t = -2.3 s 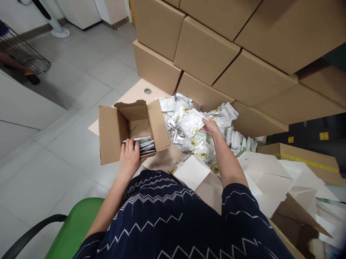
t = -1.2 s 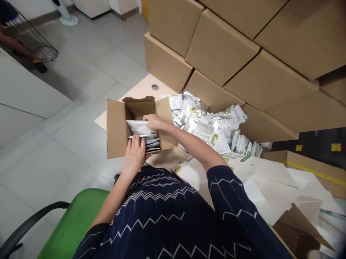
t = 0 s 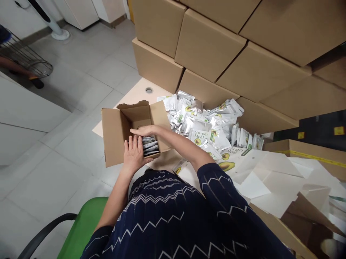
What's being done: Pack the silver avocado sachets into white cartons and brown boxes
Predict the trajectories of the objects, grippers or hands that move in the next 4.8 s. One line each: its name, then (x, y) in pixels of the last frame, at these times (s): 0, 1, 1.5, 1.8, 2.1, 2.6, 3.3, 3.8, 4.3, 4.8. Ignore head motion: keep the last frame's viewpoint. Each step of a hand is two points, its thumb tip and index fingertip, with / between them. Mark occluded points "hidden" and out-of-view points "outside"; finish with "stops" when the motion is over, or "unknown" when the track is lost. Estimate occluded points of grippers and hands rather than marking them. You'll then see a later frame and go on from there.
silver avocado sachet: hidden hidden hidden (175, 109) (185, 87) (138, 128) (138, 136) (144, 134) hidden hidden
silver avocado sachet: (169, 103) (169, 103) (169, 103) (169, 103) (169, 103) (169, 103) (169, 103) (169, 103) (167, 102) (179, 92)

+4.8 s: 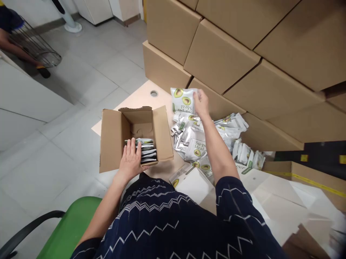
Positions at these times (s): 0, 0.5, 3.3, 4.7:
silver avocado sachet: (184, 101) (143, 123) hidden hidden
left hand: (148, 165)/(139, 142) (148, 165)/(139, 142) (142, 147)/(144, 145) (142, 147)/(144, 144)
right hand: (194, 91)/(191, 93) (151, 113)/(147, 111) (139, 131)/(139, 135) (212, 129)/(215, 123)

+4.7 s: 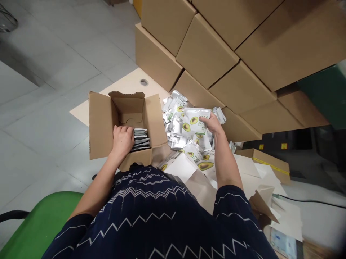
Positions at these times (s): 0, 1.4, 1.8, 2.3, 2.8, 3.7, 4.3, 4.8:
silver avocado sachet: (195, 122) (171, 93) (129, 117) (129, 123) (135, 127) hidden hidden hidden
silver avocado sachet: hidden hidden hidden hidden hidden (181, 128) (189, 122) (146, 105)
left hand: (133, 132)/(134, 130) (133, 132)/(134, 130) (133, 133)/(134, 131) (133, 132)/(134, 129) (133, 132)/(131, 121) stops
right hand: (199, 118)/(201, 113) (190, 96)/(186, 92) (139, 114)/(131, 113) (137, 121)/(132, 123) (134, 125)/(130, 126) (182, 133)/(194, 122) (193, 121)/(195, 120) (158, 105)/(153, 100)

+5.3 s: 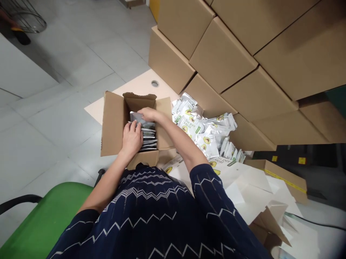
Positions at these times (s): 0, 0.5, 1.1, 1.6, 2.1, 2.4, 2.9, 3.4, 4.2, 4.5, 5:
silver avocado sachet: (187, 127) (187, 127) (186, 128) (186, 129) (190, 127) (200, 116) (138, 110) (141, 119) hidden hidden hidden
right hand: (143, 118)/(139, 119) (138, 118)/(141, 123) (160, 104)/(156, 104) (189, 134)/(196, 124) (193, 132)/(197, 129) (207, 115)/(207, 112) (141, 108)/(136, 105) (133, 117)/(136, 122) (144, 115)/(142, 118) (189, 109)/(188, 108) (184, 132)/(187, 131)

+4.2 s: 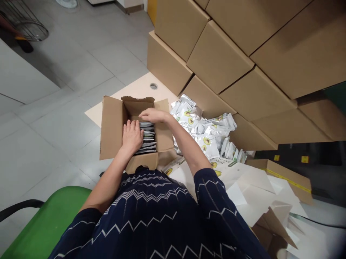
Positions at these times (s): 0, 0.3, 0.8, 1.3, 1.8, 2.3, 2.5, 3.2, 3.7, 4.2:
silver avocado sachet: hidden hidden hidden (185, 125) (198, 117) (137, 114) (136, 118) (140, 122) hidden hidden
right hand: (142, 118)/(140, 121) (188, 110)/(187, 109) (184, 134)/(187, 132) (184, 125)/(191, 124) (204, 117)/(204, 113) (142, 112)/(136, 111) (140, 117)/(135, 118) (136, 120)/(137, 122) (196, 109)/(195, 112) (192, 122)/(193, 120)

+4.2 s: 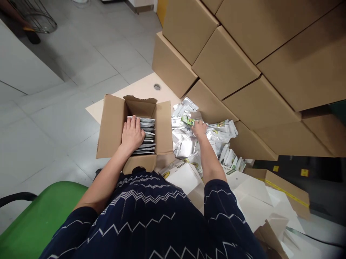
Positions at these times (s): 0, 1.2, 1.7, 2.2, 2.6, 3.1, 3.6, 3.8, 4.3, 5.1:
silver avocado sachet: (184, 123) (140, 118) (143, 120) hidden hidden hidden hidden hidden hidden hidden
silver avocado sachet: hidden hidden hidden hidden hidden hidden (188, 110) (172, 104) (139, 112) hidden
right hand: (194, 126)/(195, 123) (142, 117)/(137, 116) (139, 118)/(140, 121) unknown

